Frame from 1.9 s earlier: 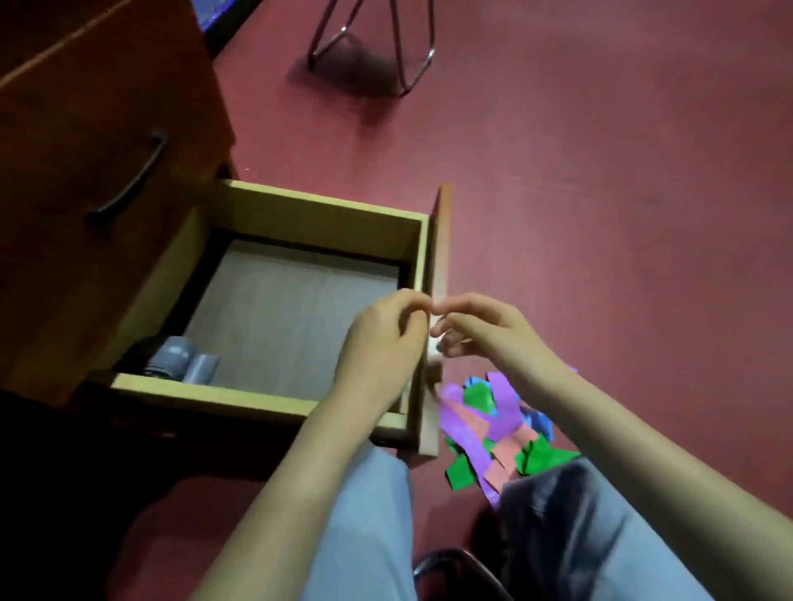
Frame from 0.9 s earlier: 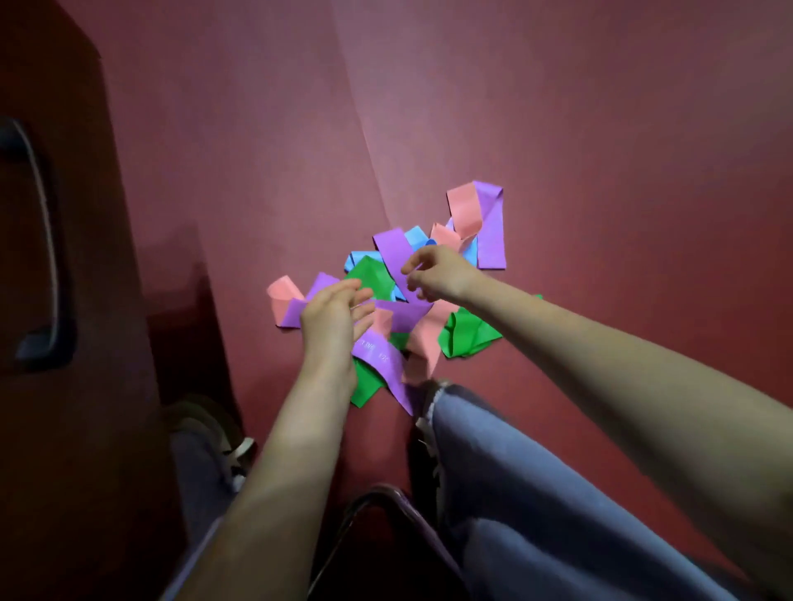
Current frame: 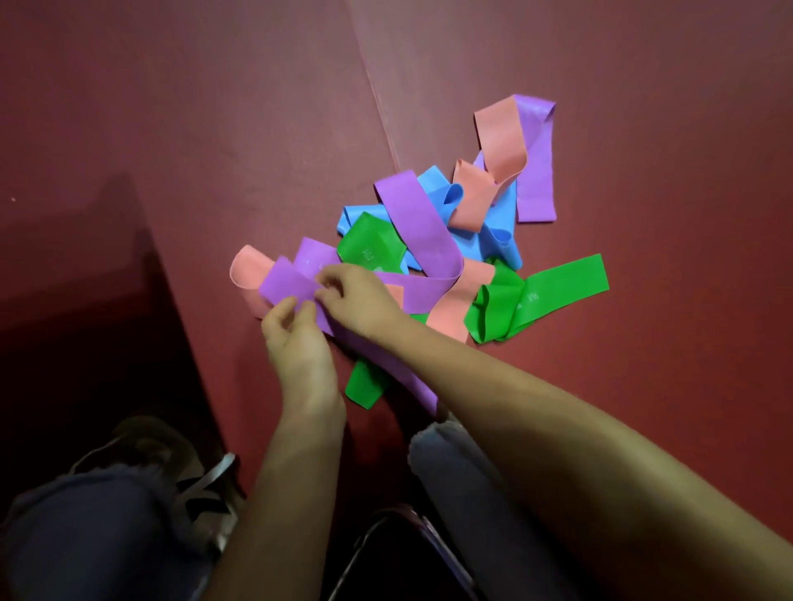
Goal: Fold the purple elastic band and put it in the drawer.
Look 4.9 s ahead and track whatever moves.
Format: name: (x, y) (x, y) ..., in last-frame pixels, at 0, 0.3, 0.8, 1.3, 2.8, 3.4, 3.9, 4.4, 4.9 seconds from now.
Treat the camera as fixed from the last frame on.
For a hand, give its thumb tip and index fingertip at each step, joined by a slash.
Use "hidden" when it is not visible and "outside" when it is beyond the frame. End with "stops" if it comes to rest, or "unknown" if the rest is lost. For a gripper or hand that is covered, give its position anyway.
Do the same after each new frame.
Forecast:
purple elastic band: (325, 316) (340, 304) (334, 315) (333, 322) (394, 298) (390, 239) (414, 286) (408, 272) (394, 299)
purple elastic band: (415, 292) (381, 280) (333, 262) (325, 257) (449, 294) (424, 262) (419, 279) (408, 265) (395, 298)
left hand: (313, 295)/(297, 287) (316, 268)/(339, 271) (310, 298)/(297, 259) (308, 304)/(305, 282) (402, 264)/(393, 256) (401, 248)/(418, 236) (413, 235)/(439, 235) (375, 214)/(405, 216) (361, 217)/(387, 234)
right hand: (322, 291)/(319, 291) (344, 281)/(334, 267) (339, 244)/(320, 242) (319, 247)/(330, 246) (432, 258)/(427, 235) (415, 232)/(428, 219) (412, 228)/(415, 192) (429, 221)/(449, 176) (434, 308)/(418, 283)

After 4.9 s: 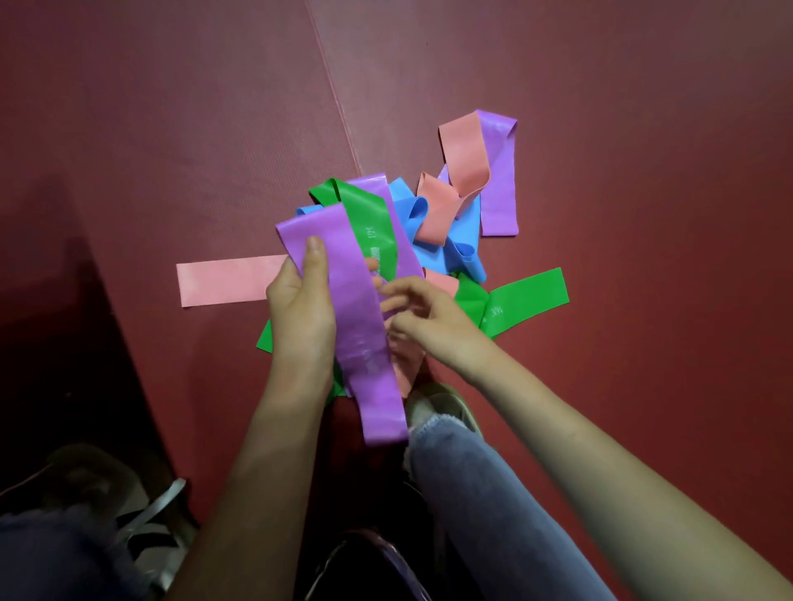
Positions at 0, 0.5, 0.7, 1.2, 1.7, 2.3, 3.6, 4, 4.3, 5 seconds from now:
purple elastic band: (356, 316) (352, 310) (358, 310) (376, 310) (393, 320) (373, 320) (353, 261) (361, 274) (397, 270) (403, 264)
purple elastic band: (356, 316) (352, 310) (358, 310) (376, 310) (393, 320) hidden hidden hidden hidden hidden
purple elastic band: (396, 235) (389, 236) (393, 230) (420, 269) (441, 262) (370, 265) (355, 261) (363, 275) (402, 269) (409, 262)
left hand: (318, 232)/(345, 250) (325, 242)/(349, 254) (344, 241)/(362, 243) (370, 250)/(392, 247) (398, 265)/(419, 282) (351, 229)/(368, 235) (281, 204)/(319, 196) (327, 203)/(365, 212) (375, 223)/(404, 238) (381, 224)/(405, 237)
right hand: (397, 324)/(380, 299) (388, 257)/(382, 247) (395, 254)/(399, 211) (422, 233)/(410, 238) (452, 215)/(450, 207) (363, 240)/(380, 205) (400, 257)/(413, 294) (390, 298)/(382, 291) (505, 249)/(492, 232) (503, 252)/(493, 235)

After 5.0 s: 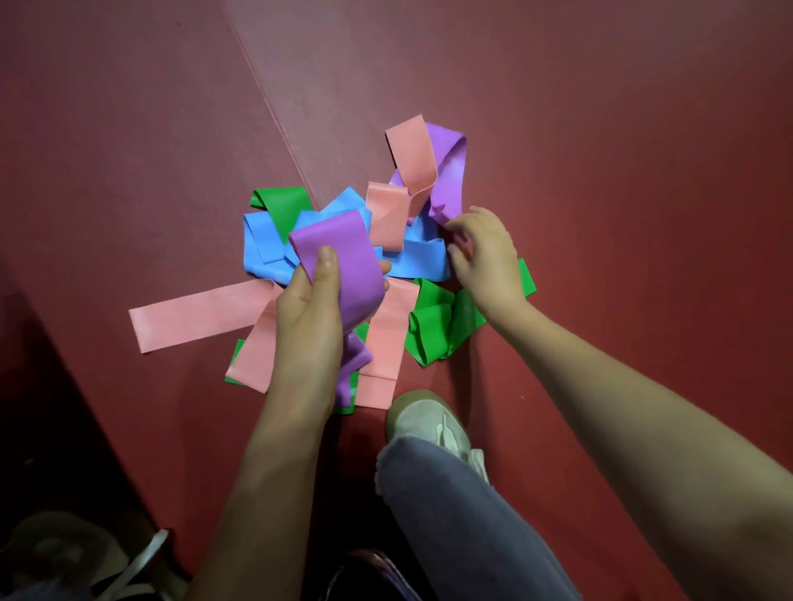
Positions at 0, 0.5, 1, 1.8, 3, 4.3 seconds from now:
purple elastic band: (353, 279) (315, 267) (333, 312) (337, 266) hidden hidden
purple elastic band: (353, 279) (315, 267) hidden hidden hidden hidden
purple elastic band: (447, 174) (369, 316) (342, 282) (329, 255) hidden hidden
left hand: (323, 243)/(352, 251) (289, 219)/(315, 216) (309, 242)/(361, 253) (298, 224)/(330, 209) unknown
right hand: (461, 250)/(450, 235) (379, 312)/(347, 307) (357, 246)/(363, 217) (385, 255)/(392, 245) unknown

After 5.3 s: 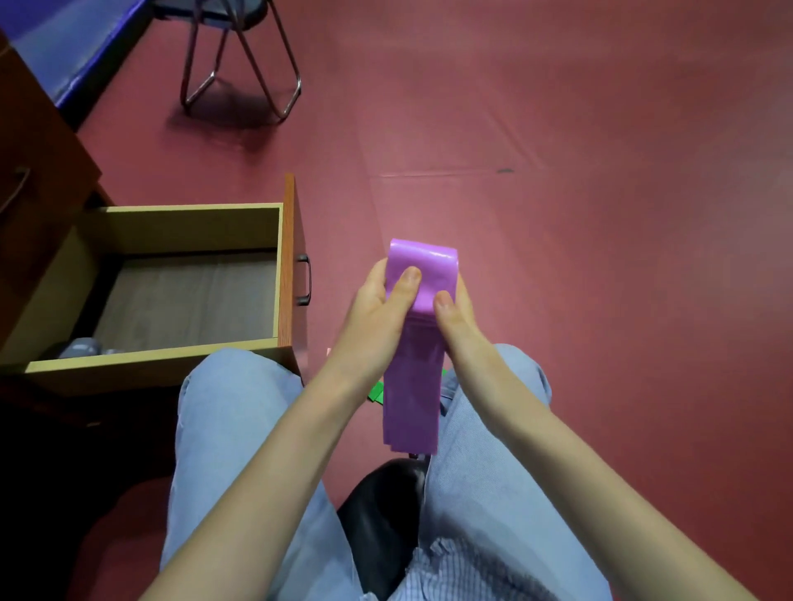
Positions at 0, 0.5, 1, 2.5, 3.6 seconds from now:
purple elastic band: (416, 341) (409, 337) (415, 317) (407, 324) (375, 356)
left hand: (419, 265)/(436, 259) (420, 265)/(429, 251) (407, 278)/(434, 307) (389, 298)/(415, 325) (388, 334)/(380, 302)
right hand: (413, 291)/(420, 259) (413, 300)/(411, 269) (428, 288)/(430, 247) (425, 304)/(424, 274) (414, 365)/(400, 316)

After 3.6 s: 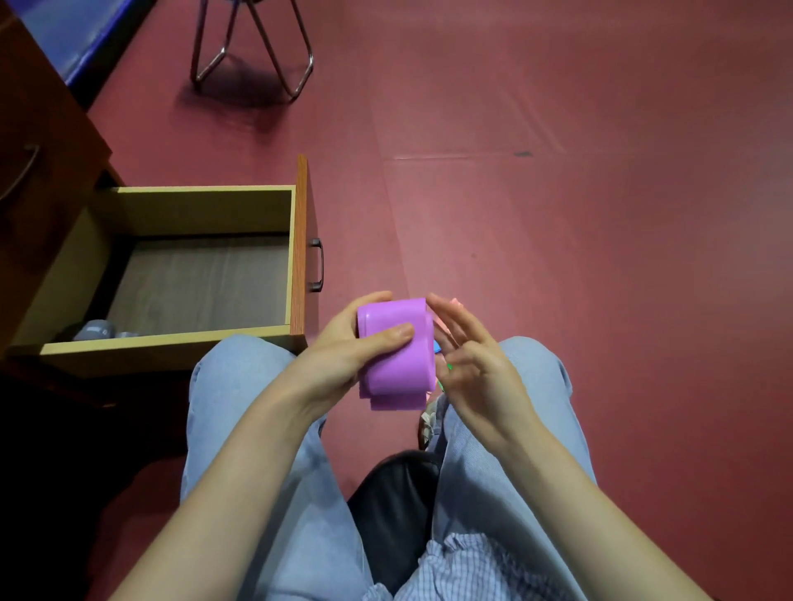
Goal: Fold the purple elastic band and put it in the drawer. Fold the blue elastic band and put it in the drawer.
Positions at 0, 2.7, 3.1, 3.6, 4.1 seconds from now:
purple elastic band: (398, 353) (54, 271) (133, 242) hidden hidden
left hand: (406, 326)/(397, 293) (115, 285)/(107, 281) (358, 212)/(376, 213) (415, 309)/(425, 304) (417, 328)/(421, 326)
right hand: (433, 360)/(421, 308) (136, 286)/(137, 274) (374, 255)/(358, 269) (459, 312)/(448, 316) (454, 332)/(445, 328)

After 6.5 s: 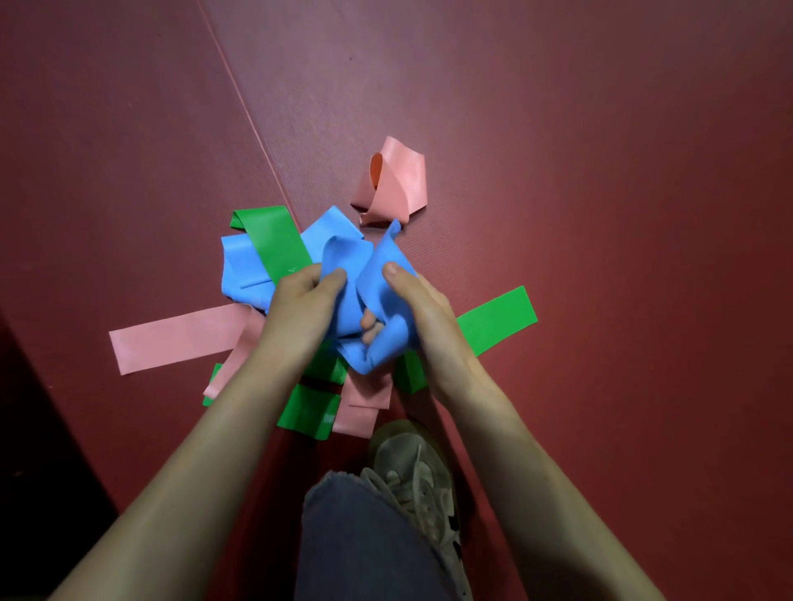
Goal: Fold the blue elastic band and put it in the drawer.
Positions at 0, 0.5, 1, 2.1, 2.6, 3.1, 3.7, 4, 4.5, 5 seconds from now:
blue elastic band: (347, 283) (359, 314) (342, 267) (359, 290) (370, 281) (326, 300) (308, 320) (308, 324) stops
blue elastic band: (389, 297) (404, 312) (393, 297) (358, 290) (369, 281) (326, 300) (309, 319) (309, 323) stops
blue elastic band: (254, 273) (254, 273) (254, 273) (254, 273) (254, 273) (254, 273) (254, 273) (249, 267) (329, 255) (306, 281)
left hand: (339, 266)/(343, 285) (359, 270)/(373, 273) (336, 247)/(363, 254) (337, 245)/(357, 243) (356, 229)/(375, 237) (298, 211)/(324, 215) (283, 265)/(302, 262) (284, 268)/(301, 270) (294, 270)/(310, 275) (285, 256)/(302, 253)
right hand: (371, 269)/(363, 284) (387, 294)/(384, 278) (381, 287)/(384, 247) (371, 303)/(403, 267) (353, 315)/(354, 305) (317, 367)/(349, 394) (355, 282)/(357, 297) (342, 239)/(355, 235) (382, 228)/(391, 222) (327, 231)/(330, 224)

